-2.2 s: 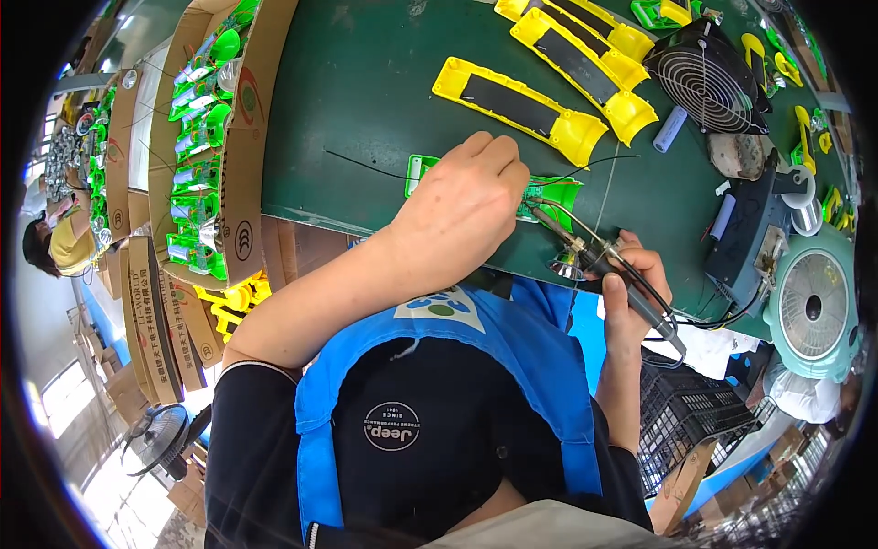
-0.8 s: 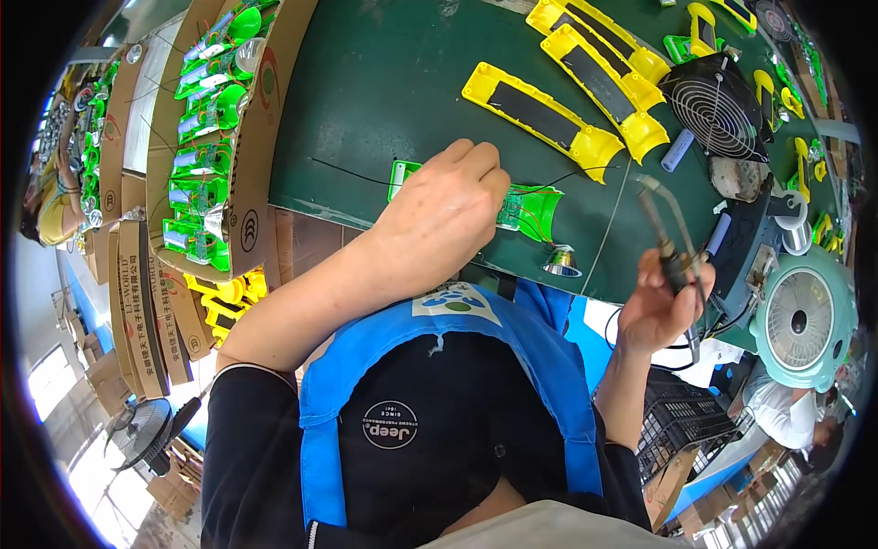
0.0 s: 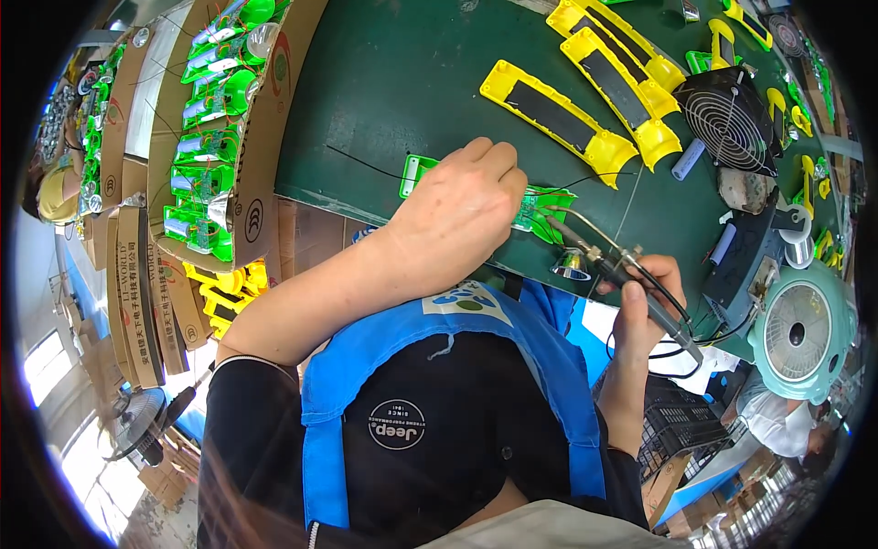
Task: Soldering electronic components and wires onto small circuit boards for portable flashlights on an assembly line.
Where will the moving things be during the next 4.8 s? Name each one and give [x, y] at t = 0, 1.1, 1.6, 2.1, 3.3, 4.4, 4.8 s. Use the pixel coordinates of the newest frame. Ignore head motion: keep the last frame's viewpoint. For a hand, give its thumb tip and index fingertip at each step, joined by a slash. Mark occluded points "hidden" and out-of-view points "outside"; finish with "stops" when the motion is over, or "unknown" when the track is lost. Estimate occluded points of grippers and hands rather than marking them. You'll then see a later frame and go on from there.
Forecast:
soldering iron with solder feed tube: [624, 274] [644, 149] [654, 233] [634, 225] [634, 237] [650, 237] [645, 191]
green flashlight housing with battery and circuit board: [525, 206] [490, 211] stops
yellow flashlight shell with solar panel: [556, 118] [564, 110] [570, 182] [559, 180] [565, 182] [583, 195] [578, 180]
left hand: [495, 205]/[500, 200] [582, 175]/[583, 165] [522, 139]/[521, 137] [526, 150]/[528, 148] [524, 149]/[526, 149] [539, 188]/[548, 180] [566, 223]/[573, 217]
right hand: [628, 277]/[633, 265] [624, 170]/[649, 148] [649, 234]/[655, 218] [640, 215]/[634, 209] [631, 226]/[631, 218] [665, 254]/[662, 236] [657, 220]/[658, 195]

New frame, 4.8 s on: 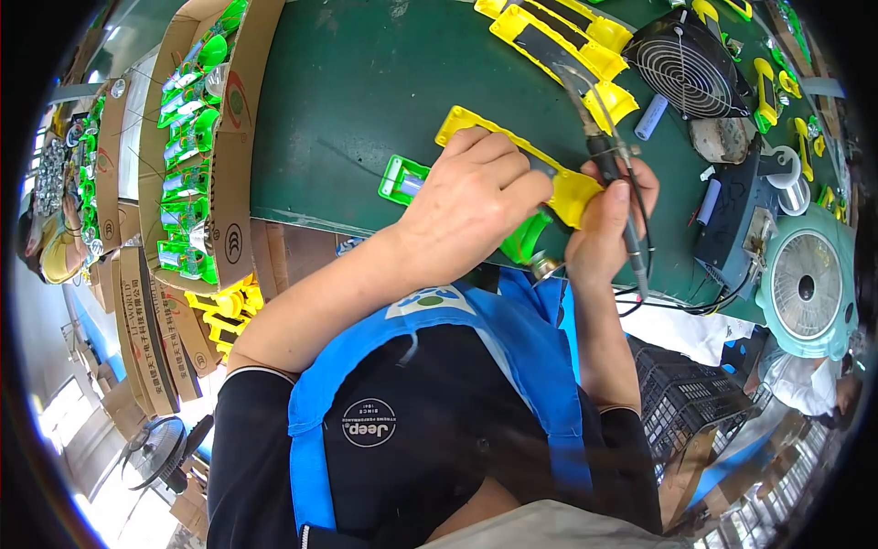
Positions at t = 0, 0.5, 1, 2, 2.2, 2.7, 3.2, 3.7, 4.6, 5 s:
soldering iron with solder feed tube: [604, 158] [629, 214] [619, 224] [600, 213] [598, 206] [615, 197] [613, 241] [589, 242] [612, 233] [636, 152]
green flashlight housing with battery and circuit board: [418, 187] [418, 187] [418, 187] [418, 187] [418, 187] [418, 187] [489, 216] [492, 214] [492, 212] [462, 206]
yellow flashlight shell with solar panel: [528, 158] [525, 170] [533, 179] [506, 153] [495, 145] [508, 153] [508, 153] [508, 153] [508, 153] [510, 161]
left hand: [523, 204]/[526, 196] [509, 182]/[512, 174] [509, 179]/[511, 176] [527, 184]/[525, 177] [515, 173]/[513, 165] [373, 175]/[372, 161] [462, 208]/[467, 206] [463, 209]/[465, 206] [465, 208]/[468, 204] [480, 151]/[494, 129]
right hand: [620, 185]/[621, 160] [646, 210]/[635, 201] [625, 215]/[624, 203] [596, 218]/[607, 196] [587, 202]/[600, 181] [619, 219]/[628, 194] [626, 240]/[619, 225] [598, 233]/[594, 225] [633, 235]/[625, 218] [622, 167]/[649, 144]

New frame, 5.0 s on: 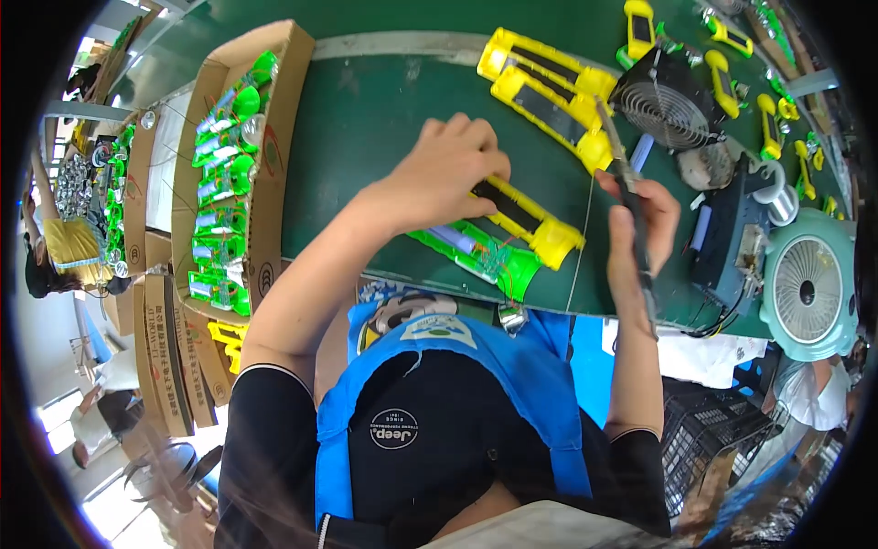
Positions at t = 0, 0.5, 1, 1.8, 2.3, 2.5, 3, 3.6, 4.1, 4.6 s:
soldering iron with solder feed tube: [627, 192] [646, 237] [621, 230] [610, 202] [662, 214] [664, 254] [610, 278] [593, 282] [596, 284] [601, 281]
green flashlight housing with battery and circuit board: [473, 251] [470, 228] outside outside outside hidden hidden hidden hidden hidden
yellow flashlight shell with solar panel: [514, 210] [451, 195] outside outside outside hidden hidden hidden hidden hidden
yellow flashlight shell with solar panel: [553, 117] [563, 170] [553, 174] [527, 178] [536, 153] stops
green flashlight housing with battery and circuit board: [219, 292] [219, 292] [219, 292] [233, 284] [448, 232] [482, 221] [507, 231] [512, 229] stops
left hand: [488, 201]/[500, 181] [423, 241]/[420, 205] [477, 11]/outside [215, 284]/[218, 260] [400, 235]/[407, 203] [448, 226]/[468, 197] [498, 224]/[499, 212] [491, 235]/[491, 230] stops
right hand: [614, 208]/[639, 184] [628, 218]/[645, 196] [605, 229]/[624, 209] [596, 196]/[606, 167] [648, 203]/[660, 183] [673, 275]/[676, 255] [627, 281]/[622, 269] [600, 282]/[604, 272] [602, 283]/[607, 276] [610, 281]/[612, 270]

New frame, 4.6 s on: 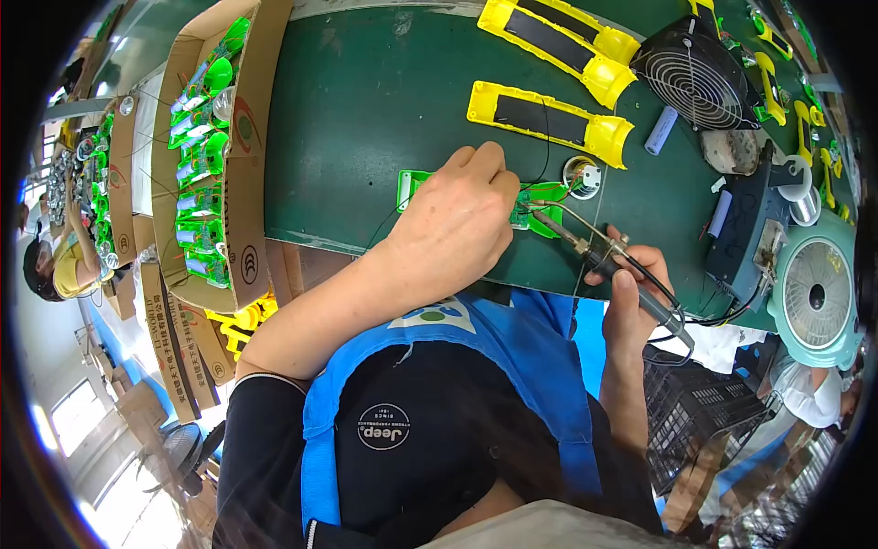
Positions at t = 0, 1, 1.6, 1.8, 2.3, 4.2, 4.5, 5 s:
soldering iron with solder feed tube: [610, 266] [655, 207] [630, 218] [641, 222] [628, 218] [622, 190] [669, 238] [648, 244]
yellow flashlight shell with solar panel: [546, 121] [546, 121] [569, 190] [569, 192] [561, 189] [557, 192] [566, 201] [570, 204]
green flashlight housing with battery and circuit board: [519, 205] [532, 243] stops
left hand: [489, 209]/[492, 203] [462, 181]/[462, 168] [482, 161]/[480, 159] [503, 163]/[503, 160] [520, 165]/[514, 166] [542, 226]/[553, 216] [545, 200]/[541, 198] [545, 196]/[535, 198]
right hand: [621, 267]/[623, 255] [649, 227]/[671, 198] [623, 233]/[646, 213] [653, 220]/[647, 209] [635, 207]/[629, 200] [645, 210]/[642, 187] [690, 241]/[674, 226] [653, 237]/[650, 228]

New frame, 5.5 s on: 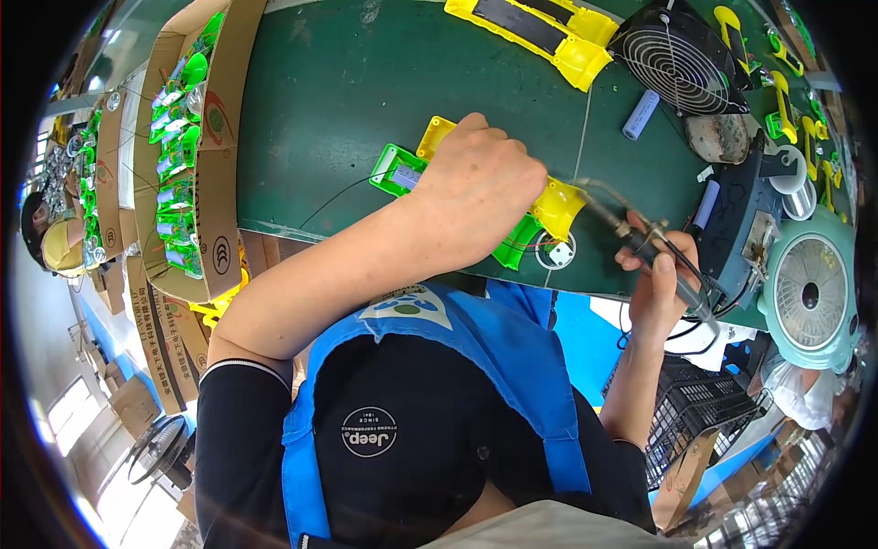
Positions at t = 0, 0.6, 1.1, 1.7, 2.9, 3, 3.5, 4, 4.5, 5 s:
soldering iron with solder feed tube: [648, 251] [603, 221] [606, 213] [636, 247] [582, 261] [586, 260] [652, 234] [634, 139] [744, 221] [731, 186]
yellow flashlight shell with solar panel: [538, 194] [541, 192] [528, 181] [498, 170] [498, 170] [498, 170] [498, 170] [457, 171] [419, 119] [395, 156]
green flashlight housing with battery and circuit board: [501, 233] [501, 233] [501, 233] [501, 233] [485, 228] [485, 227] [465, 213] [465, 213] [461, 154] [468, 172]
left hand: [505, 189]/[507, 182] [503, 193]/[509, 185] [498, 202]/[499, 179] [392, 189]/[396, 178] [457, 221]/[455, 221] [457, 221]/[455, 221] [455, 144]/[465, 120] [398, 223]/[411, 200] [436, 240]/[430, 179] [455, 143]/[482, 120]
right hand: [660, 251]/[654, 239] [608, 243]/[618, 216] [624, 241]/[630, 217] [661, 272]/[652, 239] [589, 259]/[593, 241] [603, 259]/[603, 241] [670, 266]/[668, 227] [624, 160]/[651, 133] [743, 251]/[738, 236] [739, 174]/[716, 160]

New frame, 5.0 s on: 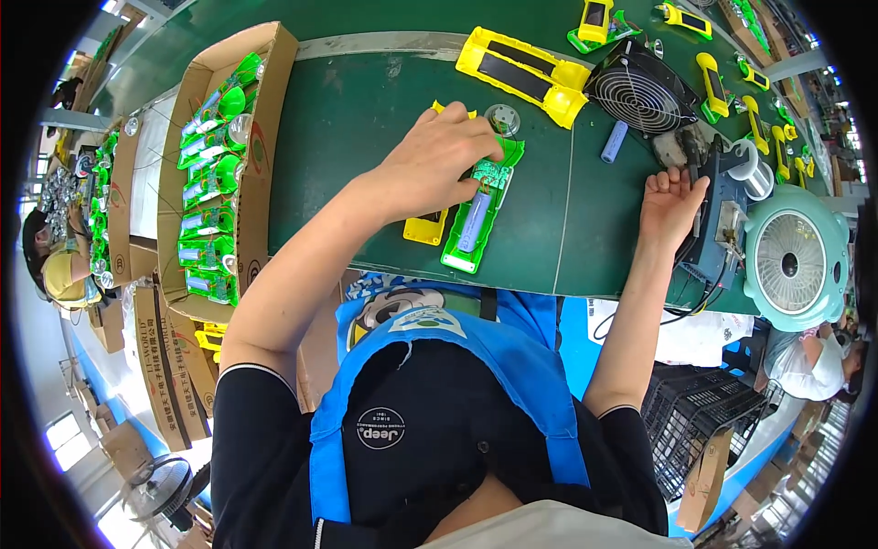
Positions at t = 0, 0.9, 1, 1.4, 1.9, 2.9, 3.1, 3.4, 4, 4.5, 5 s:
soldering iron with solder feed tube: [698, 189] [695, 188] [695, 188] [695, 188] [695, 188] [695, 188] [695, 188] [701, 184] [665, 194] [609, 171] [635, 244]
yellow flashlight shell with solar panel: [432, 199] [432, 199] [432, 199] [432, 199] [432, 199] [467, 7] outside outside [492, 4] stops
green flashlight housing with battery and circuit board: [481, 203] [526, 212] [527, 210] [526, 214] [522, 205] [488, 26] [481, 14] outside outside stops
yellow flashlight shell with solar panel: [519, 80] [519, 80] [519, 80] [519, 80] [519, 80] [517, 171] stops
green flashlight housing with battery and circuit board: [211, 181] [211, 181] [211, 181] [211, 181] [211, 181] [211, 181] [211, 181] [211, 181] [212, 186] [212, 191] [173, 231]
left hand: [472, 178]/[494, 158] [505, 192]/[516, 172] [506, 194]/[514, 176] [507, 198]/[519, 172] [457, 197]/[435, 178] [435, 41]/[445, 21] [454, 6]/outside outside [236, 104]/[235, 97] [208, 163]/[201, 138] [154, 252]/[140, 231]
right hand: [704, 178]/[683, 171] [537, 189]/[538, 181] [537, 187]/[536, 177] [539, 195]/[533, 174] [555, 215]/[558, 189] [562, 206]/[566, 192] [644, 219]/[650, 197] [706, 227]/[697, 196] [685, 244]/[681, 198] [640, 208]/[618, 167] [667, 257]/[649, 237]

